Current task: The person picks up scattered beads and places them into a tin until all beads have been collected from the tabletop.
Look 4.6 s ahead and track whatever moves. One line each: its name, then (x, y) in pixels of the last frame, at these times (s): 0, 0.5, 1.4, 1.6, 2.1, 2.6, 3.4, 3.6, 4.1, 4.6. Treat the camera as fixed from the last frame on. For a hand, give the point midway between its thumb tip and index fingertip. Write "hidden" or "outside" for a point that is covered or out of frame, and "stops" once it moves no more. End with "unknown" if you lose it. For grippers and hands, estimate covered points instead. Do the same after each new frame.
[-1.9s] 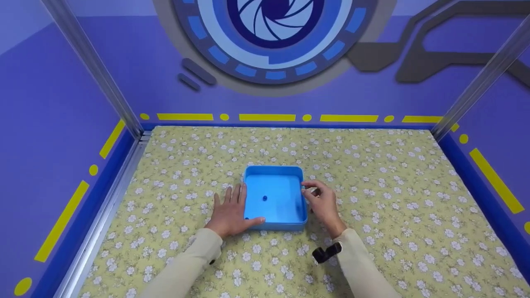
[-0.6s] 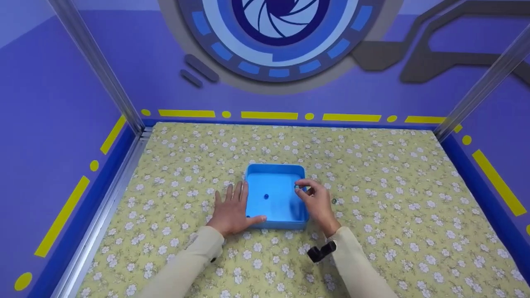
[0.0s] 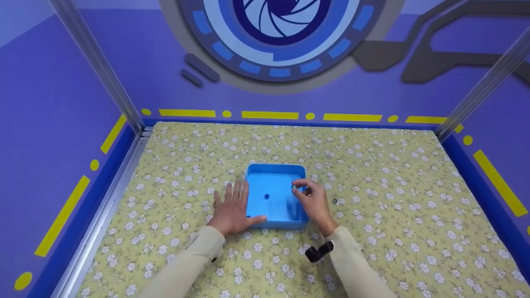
green glass bead: (294, 187) (291, 186) (285, 185) (283, 186) (280, 185) (278, 185) (276, 186) (276, 186) (254, 212) (254, 212)
right hand: (295, 189) (292, 189) (287, 188) (285, 188) (283, 188) (281, 188) (279, 189) (279, 190) (280, 189) (282, 185)

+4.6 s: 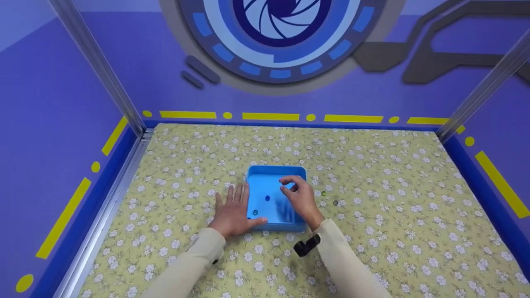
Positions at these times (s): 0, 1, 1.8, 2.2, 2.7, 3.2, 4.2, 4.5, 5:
right hand: (283, 187) (289, 183) (296, 183) (300, 182) (305, 182) (310, 184) (321, 186) (323, 186) (328, 188)

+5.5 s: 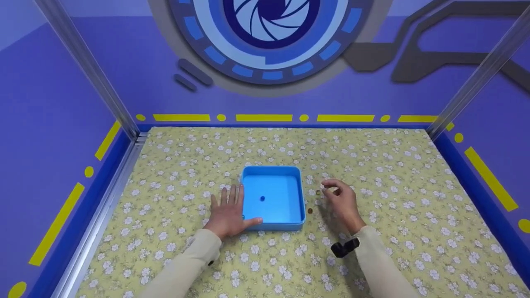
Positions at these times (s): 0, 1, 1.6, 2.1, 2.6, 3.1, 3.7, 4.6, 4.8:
right hand: (325, 189) (329, 193) (330, 195) (331, 197) (331, 200) stops

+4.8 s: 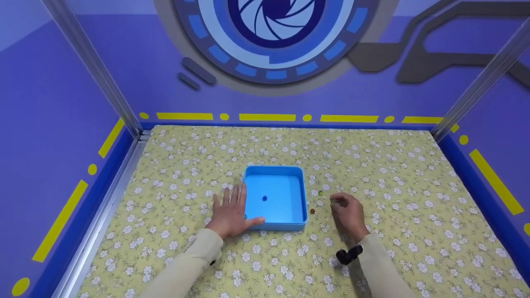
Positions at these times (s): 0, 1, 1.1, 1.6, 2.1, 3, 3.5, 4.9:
green glass bead: (333, 201) (333, 201) (333, 200) (333, 198) (332, 196) (329, 194) (328, 193) (323, 189)
right hand: (333, 203) (335, 201) (335, 201) (335, 200) (334, 199) (331, 197) (330, 196) (325, 192)

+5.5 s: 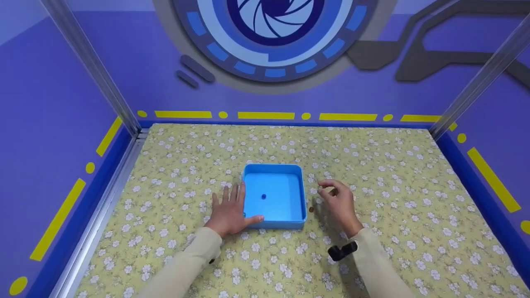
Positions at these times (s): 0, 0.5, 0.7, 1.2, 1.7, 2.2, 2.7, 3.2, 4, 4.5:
green glass bead: (320, 186) (317, 186) (316, 186) (315, 187) (313, 186) (310, 185) (308, 185) (307, 184) (303, 185) (300, 185)
right hand: (321, 189) (320, 189) (318, 189) (316, 188) (314, 187) (313, 187) (310, 187) (308, 187) (304, 187) (301, 187)

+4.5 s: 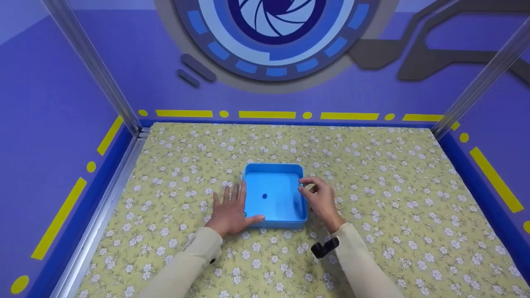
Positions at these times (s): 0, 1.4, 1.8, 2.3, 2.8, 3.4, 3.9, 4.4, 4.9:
green glass bead: (301, 185) (291, 185) (289, 186) (285, 186) (281, 186) (277, 184) (255, 209) stops
right hand: (302, 186) (295, 187) (292, 188) (289, 188) (287, 188) (284, 188) (286, 187) (289, 187) (292, 187)

